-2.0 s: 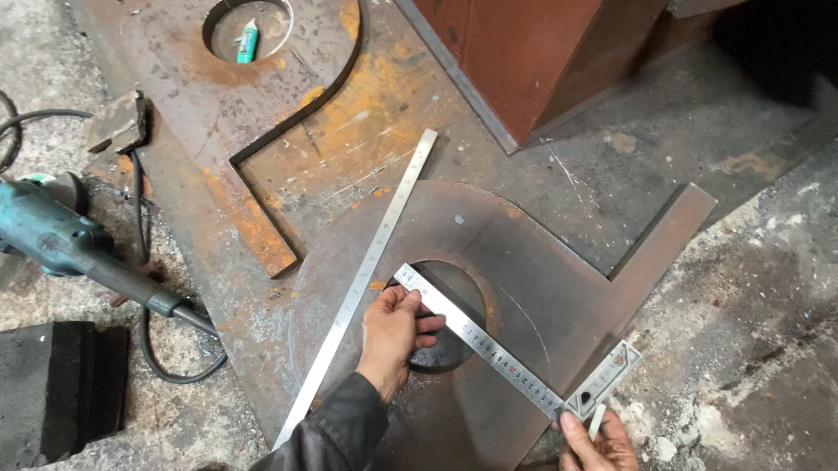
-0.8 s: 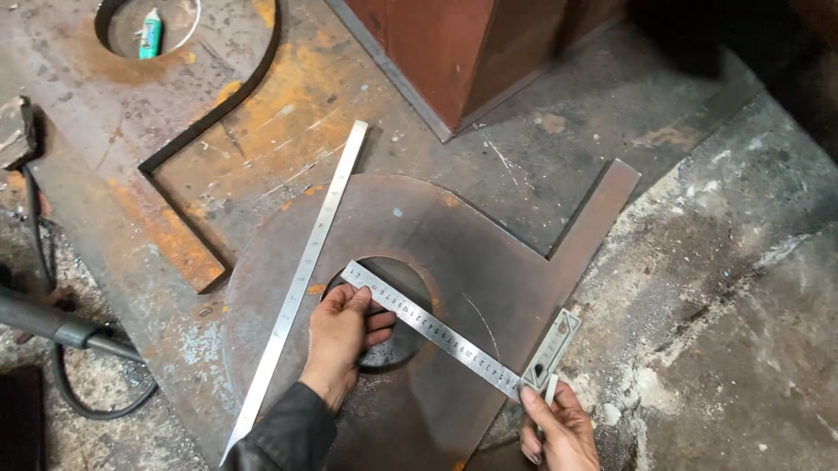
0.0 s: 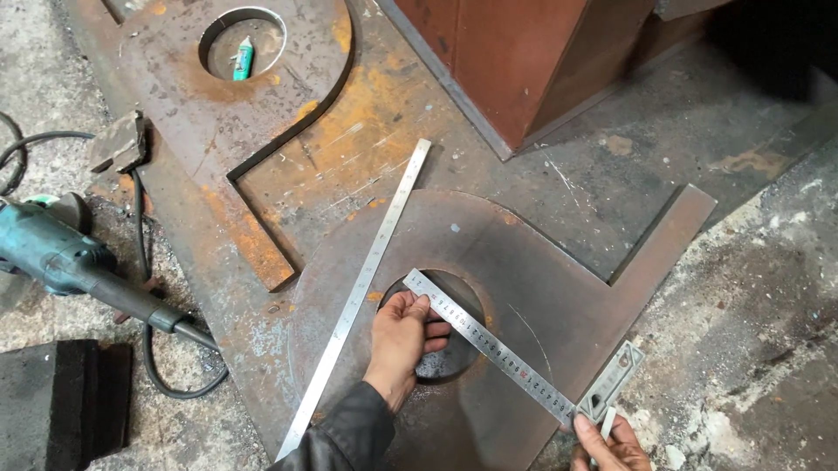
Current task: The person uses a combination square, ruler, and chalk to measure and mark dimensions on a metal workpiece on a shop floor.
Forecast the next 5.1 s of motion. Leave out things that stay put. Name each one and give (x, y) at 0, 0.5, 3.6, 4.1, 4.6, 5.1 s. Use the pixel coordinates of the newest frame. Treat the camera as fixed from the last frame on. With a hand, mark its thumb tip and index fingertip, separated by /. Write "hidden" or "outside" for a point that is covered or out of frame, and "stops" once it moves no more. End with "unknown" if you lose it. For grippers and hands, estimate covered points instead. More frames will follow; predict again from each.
small steel try square with cast handle: (504, 358) (501, 363) (681, 325) stops
large L-shaped steel ruler: (335, 340) (335, 340) (492, 378) (486, 375) (488, 354) (488, 353)
white chalk stick: (608, 423) (606, 427) (577, 441) (594, 444) (612, 446) (614, 446)
left hand: (423, 298)/(433, 300) (418, 302)/(427, 303) (422, 344)/(404, 321) (418, 311)/(427, 308) (407, 304)/(414, 294) (410, 305)/(413, 290)
right hand: (582, 422)/(578, 415) (582, 425)/(583, 413) (564, 442)/(570, 429) unknown

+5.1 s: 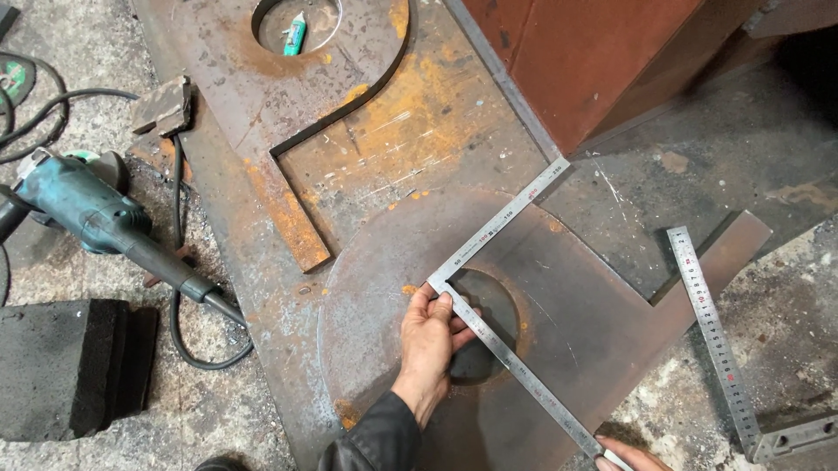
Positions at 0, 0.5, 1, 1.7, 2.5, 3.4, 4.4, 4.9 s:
large L-shaped steel ruler: (504, 353) (504, 356) (510, 356) (511, 353) (518, 364) (551, 358) (569, 312) (581, 290)
white chalk stick: (618, 461) (617, 460) (617, 456) (607, 445) hidden (678, 457) (667, 388) (678, 381)
left hand: (444, 296)/(446, 281) (444, 294)/(445, 280) (446, 290)/(448, 277) (448, 288)/(449, 273) (446, 310)/(452, 302) (445, 282)/(457, 286) (498, 224)/(489, 195) (518, 209)/(510, 183)
right hand: (603, 459)/(599, 437) (594, 455)/(597, 435) (598, 455)/(591, 434) (586, 447)/(590, 435) unknown

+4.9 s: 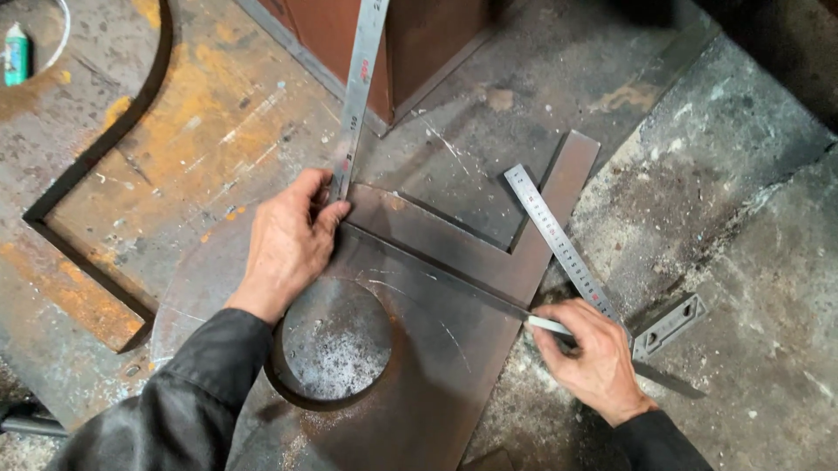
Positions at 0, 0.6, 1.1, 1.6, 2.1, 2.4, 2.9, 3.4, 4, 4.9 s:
large L-shaped steel ruler: (439, 271) (439, 272) (437, 276) (430, 275) (406, 276) (356, 259) (342, 141) (337, 159) stops
white chalk stick: (550, 326) (552, 324) (552, 327) (557, 334) (482, 333) (384, 282) (323, 252) (333, 264) (324, 265) (342, 259)
left hand: (345, 206)/(329, 178) (347, 205)/(331, 176) (346, 209)/(333, 179) (343, 214)/(330, 184) (340, 215)/(333, 188) (333, 212)/(332, 193) (339, 213)/(347, 181) (339, 210)/(356, 187) stops
right hand: (536, 330)/(539, 322) (536, 330)/(536, 316) (536, 334)/(536, 320) (538, 341)/(541, 318) (490, 319)/(487, 305) (384, 280)/(389, 270) (311, 255)/(326, 250) (322, 262)/(336, 258) (311, 265)/(325, 262) (327, 256)/(340, 258)

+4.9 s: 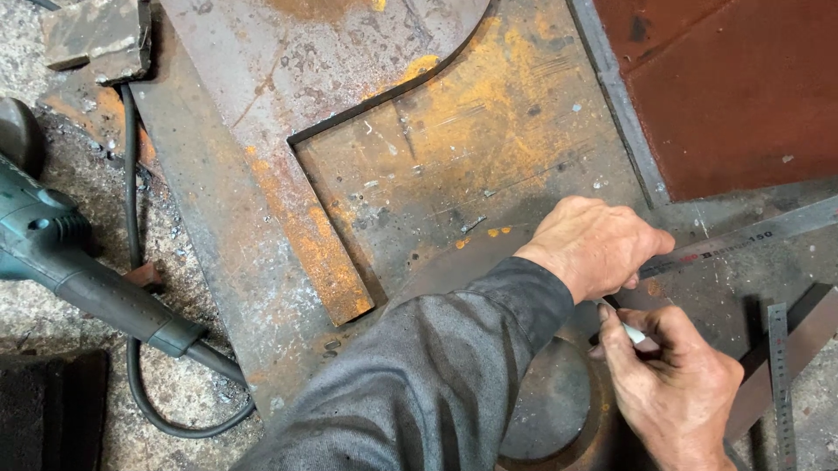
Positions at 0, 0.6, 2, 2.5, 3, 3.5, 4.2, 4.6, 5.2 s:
small steel try square with cast handle: (783, 421) (783, 421) (783, 421) (783, 421) (748, 363) (680, 372) (759, 469) (698, 412) (698, 401)
large L-shaped steel ruler: (720, 246) (735, 245) (753, 244) (804, 447) (684, 416) outside stops
white chalk stick: (628, 331) (658, 337) (693, 387) hidden hidden hidden outside outside outside
left hand: (632, 267)/(658, 255) (634, 269)/(658, 259) (637, 276)/(652, 257) (640, 265)/(648, 237) (535, 356)/(543, 340) (362, 447)/(407, 410) (633, 435)/(634, 357) (630, 423)/(626, 343) (626, 408)/(615, 325)
right hand: (605, 319)/(623, 328) (661, 344)/(675, 355) (704, 393)/(719, 399) unknown

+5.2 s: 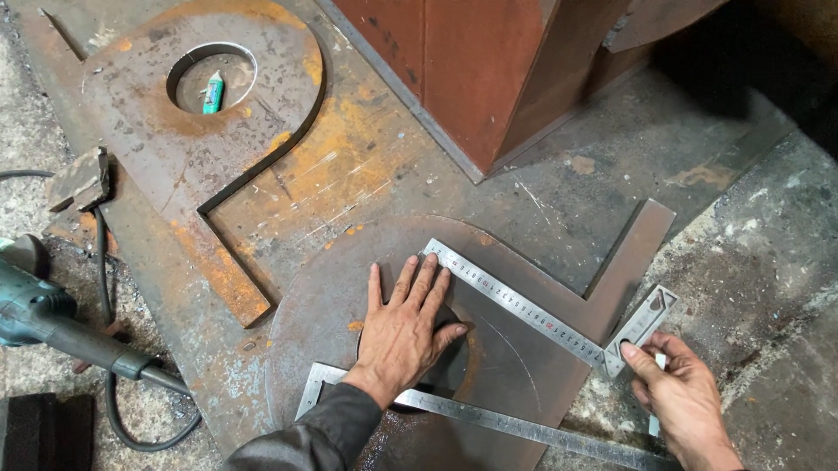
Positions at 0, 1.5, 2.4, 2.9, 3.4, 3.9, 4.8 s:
white chalk stick: (657, 390) (648, 381) (649, 379) (648, 379) (649, 378) (646, 406) (735, 404)
left hand: (466, 329)/(445, 270) (472, 325)/(464, 267) stops
right hand: (628, 349)/(632, 340) (620, 342)/(625, 328) (623, 341)/(628, 329) (620, 337)/(624, 326) (621, 338)/(626, 325) (631, 337)/(633, 327) (733, 411)/(731, 397)

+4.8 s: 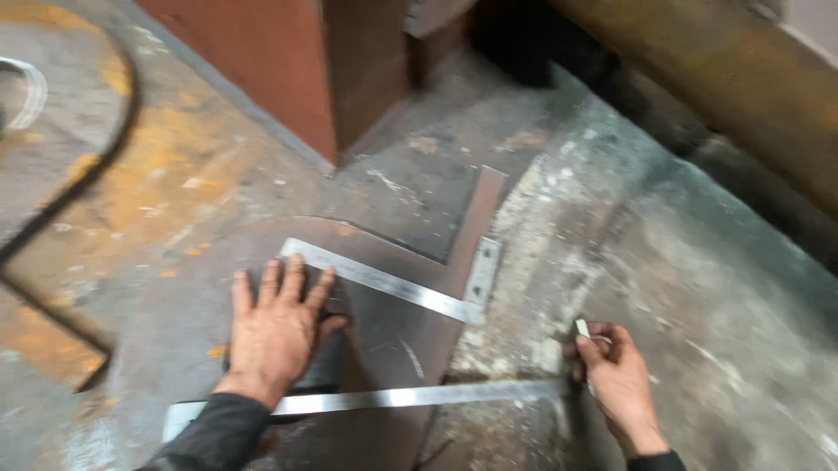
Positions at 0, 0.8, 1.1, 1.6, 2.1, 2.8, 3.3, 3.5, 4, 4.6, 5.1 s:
white chalk stick: (584, 332) (608, 389) (534, 366) (406, 344) (425, 338) (433, 334) (442, 341) (443, 331) (435, 336) (457, 354) (429, 352)
right hand: (582, 339)/(581, 327) (614, 397)/(617, 391) (542, 380)/(542, 367) (413, 361)/(407, 346) (437, 351)/(430, 341) (445, 352)/(436, 338) (459, 363)/(448, 346) (463, 350)/(451, 333) (456, 356)/(440, 334) (478, 372)/(466, 355) (447, 369)/(435, 349)

